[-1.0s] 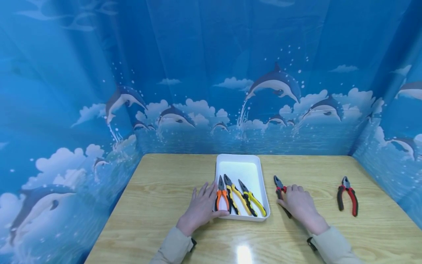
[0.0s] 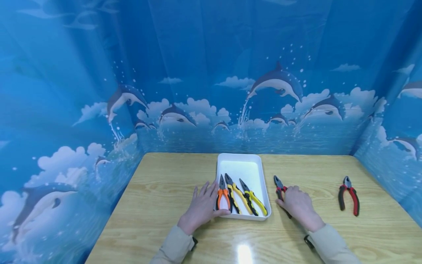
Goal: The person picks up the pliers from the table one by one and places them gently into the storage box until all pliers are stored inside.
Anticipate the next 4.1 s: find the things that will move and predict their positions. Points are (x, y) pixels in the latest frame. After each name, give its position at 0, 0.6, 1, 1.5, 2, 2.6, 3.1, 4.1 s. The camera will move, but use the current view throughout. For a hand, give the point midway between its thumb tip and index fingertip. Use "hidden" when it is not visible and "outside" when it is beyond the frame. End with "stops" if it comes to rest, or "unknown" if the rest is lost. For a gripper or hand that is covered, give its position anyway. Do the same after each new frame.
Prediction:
red and black pliers: (280, 188) (282, 185) (281, 178) (275, 173) (264, 168) (247, 162) (235, 163) (231, 169)
right hand: (285, 201) (286, 194) (286, 189) (280, 183) (269, 179) (251, 169) (239, 167) (233, 177)

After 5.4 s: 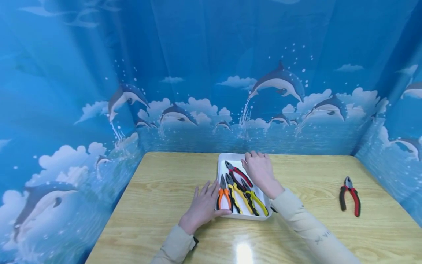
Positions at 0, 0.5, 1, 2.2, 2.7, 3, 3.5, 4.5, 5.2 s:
red and black pliers: (349, 189) (349, 189) (349, 189) (348, 187) (348, 188) (346, 189) (340, 188) (323, 185) (314, 185)
right hand: (245, 161) (261, 166) (284, 172) (348, 193) (345, 200) (344, 199) (337, 201) (324, 197) (317, 200)

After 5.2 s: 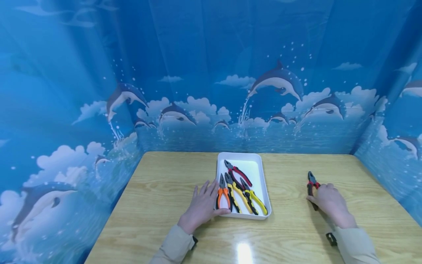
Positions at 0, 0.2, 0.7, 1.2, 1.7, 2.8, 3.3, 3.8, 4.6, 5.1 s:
red and black pliers: (313, 184) (309, 184) (301, 183) (294, 183) (289, 183) (284, 184) (284, 183) (285, 175) (268, 166) (255, 164)
right hand: (316, 199) (312, 198) (304, 197) (298, 196) (292, 196) (286, 197) (288, 194) (287, 186) (271, 176) (257, 172)

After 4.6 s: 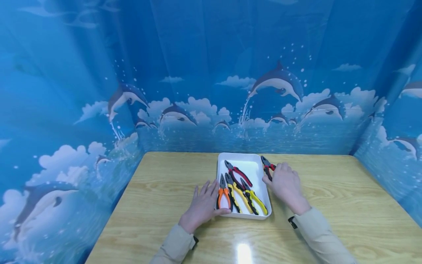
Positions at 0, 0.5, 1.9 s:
red and black pliers: (268, 166) (255, 164) (247, 170)
right hand: (272, 176) (258, 172) (246, 182)

